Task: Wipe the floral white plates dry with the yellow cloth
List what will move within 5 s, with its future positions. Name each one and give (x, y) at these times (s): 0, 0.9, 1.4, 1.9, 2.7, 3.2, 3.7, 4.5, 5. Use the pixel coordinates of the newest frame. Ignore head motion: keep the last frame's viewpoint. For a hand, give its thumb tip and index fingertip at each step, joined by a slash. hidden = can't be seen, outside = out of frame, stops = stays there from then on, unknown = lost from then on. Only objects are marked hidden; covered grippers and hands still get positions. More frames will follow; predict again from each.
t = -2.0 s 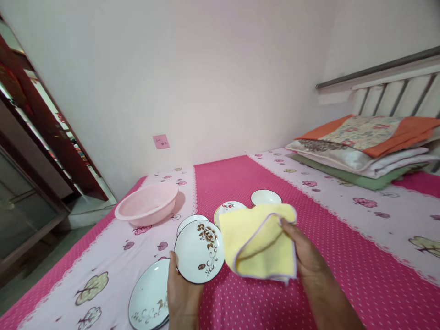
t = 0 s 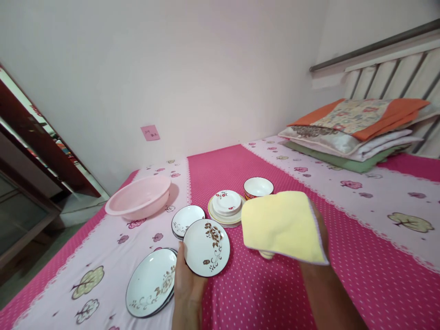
white plate with dark brown flowers: (206, 247) (211, 264) (217, 246) (203, 240) (201, 241) (216, 252) (211, 251) (205, 250) (209, 247)
yellow cloth: hidden (219, 241) (232, 234) (220, 265) (216, 249) (230, 250) (222, 249) (227, 238) (222, 268)
left hand: (183, 242)/(192, 230) (194, 246)/(200, 235) (196, 242)/(205, 231) (186, 245)/(202, 233) (185, 245)/(195, 231) (194, 238)/(206, 228) (194, 242)/(207, 232) (184, 243)/(195, 232) (190, 241)/(205, 232)

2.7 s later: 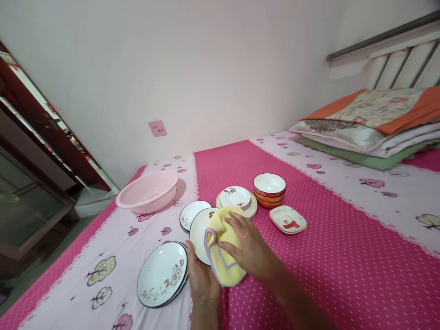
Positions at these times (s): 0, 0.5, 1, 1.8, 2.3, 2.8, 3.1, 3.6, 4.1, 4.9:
white plate with dark brown flowers: (210, 237) (226, 248) (221, 247) (214, 245) (218, 243) (208, 244) (218, 247) (216, 244) (222, 257) (235, 285)
yellow cloth: (225, 245) (241, 246) (233, 245) (238, 234) (233, 264) (232, 251) (245, 266) (262, 266) (244, 248) (257, 285)
left hand: (194, 239)/(205, 226) (204, 233)/(216, 223) (203, 237)/(217, 227) (193, 238)/(204, 227) (199, 235)/(214, 227) (195, 238)/(201, 228) (205, 237)/(209, 227) (208, 240)/(209, 232) unknown
right hand: (222, 242)/(223, 221) (244, 225)/(238, 204) (227, 240)/(213, 228) (230, 233)/(220, 233) (222, 262)/(207, 271) (237, 244)/(221, 226) (244, 238)/(240, 228) (260, 248)/(268, 253) (254, 222)/(254, 218) (231, 259)/(232, 249)

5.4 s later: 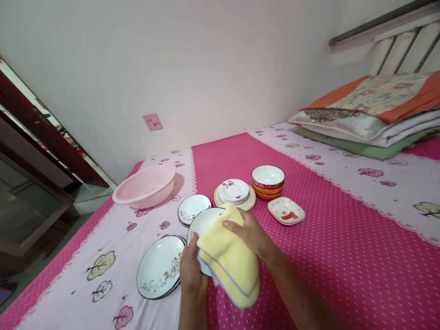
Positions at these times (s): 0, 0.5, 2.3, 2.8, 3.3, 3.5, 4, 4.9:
white plate with dark brown flowers: (210, 241) (204, 231) (210, 216) (205, 214) (224, 216) (233, 218) (219, 220) (234, 237)
yellow cloth: (230, 256) (220, 251) (227, 233) (244, 220) (242, 217) (232, 223) (249, 230) (255, 238)
left hand: (198, 232)/(202, 228) (189, 231)/(196, 222) unknown
right hand: (223, 221)/(221, 211) (220, 225)/(216, 219) (227, 221)/(220, 215) (244, 208)/(240, 198) (241, 207)/(244, 190) (239, 218)/(228, 203) (262, 226)/(246, 223) (247, 219)/(249, 221)

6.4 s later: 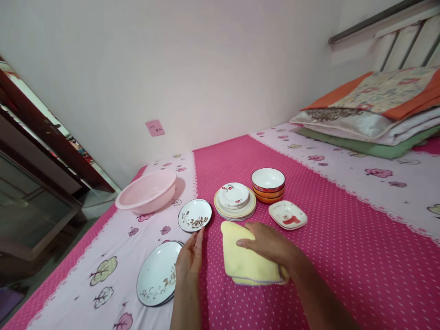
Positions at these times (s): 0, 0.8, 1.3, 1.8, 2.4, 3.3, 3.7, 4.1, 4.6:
yellow cloth: (251, 257) (251, 258) (249, 259) (249, 260) (248, 248) (247, 239) (254, 257) (257, 262) (257, 262)
left hand: (196, 236)/(193, 227) (198, 236)/(196, 226) (203, 229)/(205, 220) (205, 228)/(209, 220) (213, 236)/(218, 236) (211, 235)/(214, 231) (210, 235)/(213, 231) (216, 254)/(218, 252) unknown
right hand: (238, 242)/(241, 228) (238, 242)/(241, 230) (236, 244)/(240, 234) (238, 245)/(241, 233) (235, 255)/(239, 244) (233, 254)/(235, 246) (243, 278)/(246, 272) (249, 288)/(245, 277) (243, 278)/(240, 266)

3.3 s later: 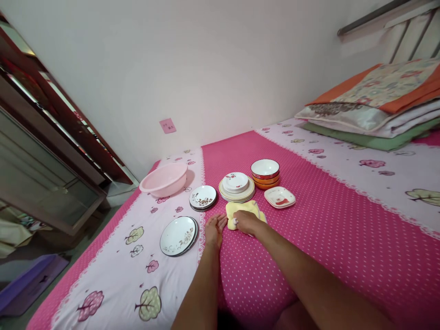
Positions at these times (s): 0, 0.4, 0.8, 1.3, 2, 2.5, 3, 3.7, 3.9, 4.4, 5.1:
yellow cloth: (245, 215) (249, 228) (250, 230) (250, 230) (250, 230) (250, 230) (252, 228) (248, 220) (256, 217) (224, 193) (214, 204)
white plate with pale brown flowers: (178, 236) (178, 236) (178, 236) (178, 236) (192, 226) (203, 218) (215, 193) (205, 200) (209, 204) (214, 205) (224, 207)
left hand: (215, 212)/(218, 210) (215, 212)/(217, 210) (218, 223)/(220, 224) unknown
right hand: (233, 226)/(234, 221) (239, 242)/(242, 239) (243, 247)/(240, 241) (239, 241)/(237, 233) (239, 239)/(237, 233) (240, 240)/(238, 233) (240, 238)/(238, 232) (249, 225)/(249, 218) (253, 203)/(257, 201) (228, 200)/(222, 188) (218, 220)/(202, 203)

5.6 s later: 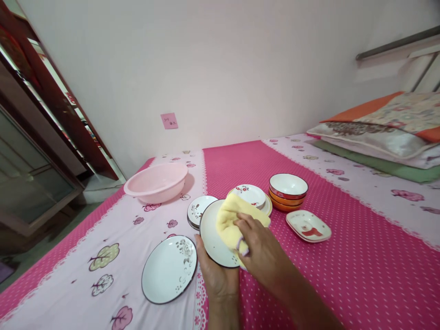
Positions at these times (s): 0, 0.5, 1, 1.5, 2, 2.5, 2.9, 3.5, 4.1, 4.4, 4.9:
yellow cloth: (239, 225) (238, 231) (247, 243) (272, 216) (253, 232) (274, 268) (276, 261) (239, 240) (251, 249) (241, 239) (238, 234)
white plate with pale brown flowers: (225, 234) (237, 237) (218, 233) (233, 243) (247, 262) (255, 278) (250, 266) (219, 232) (226, 254) (215, 237) (215, 230)
left hand: (199, 233)/(213, 217) (210, 228)/(223, 215) (195, 230)/(208, 218) (221, 238)/(220, 231) (240, 240)/(243, 237) (242, 241)/(251, 238) (234, 239)/(237, 242) (209, 235)/(208, 236) (216, 228)/(213, 222) (197, 225)/(196, 220) (196, 225)/(192, 219)
right hand: (244, 247)/(232, 229) (241, 250)/(220, 225) (254, 257)/(240, 256) (286, 215)/(277, 206) (250, 250)/(243, 223) (253, 243)/(243, 215) (251, 232)/(250, 222) (238, 221)/(232, 217) (241, 236)/(236, 219) (237, 223)/(233, 213) (234, 228)/(228, 218)

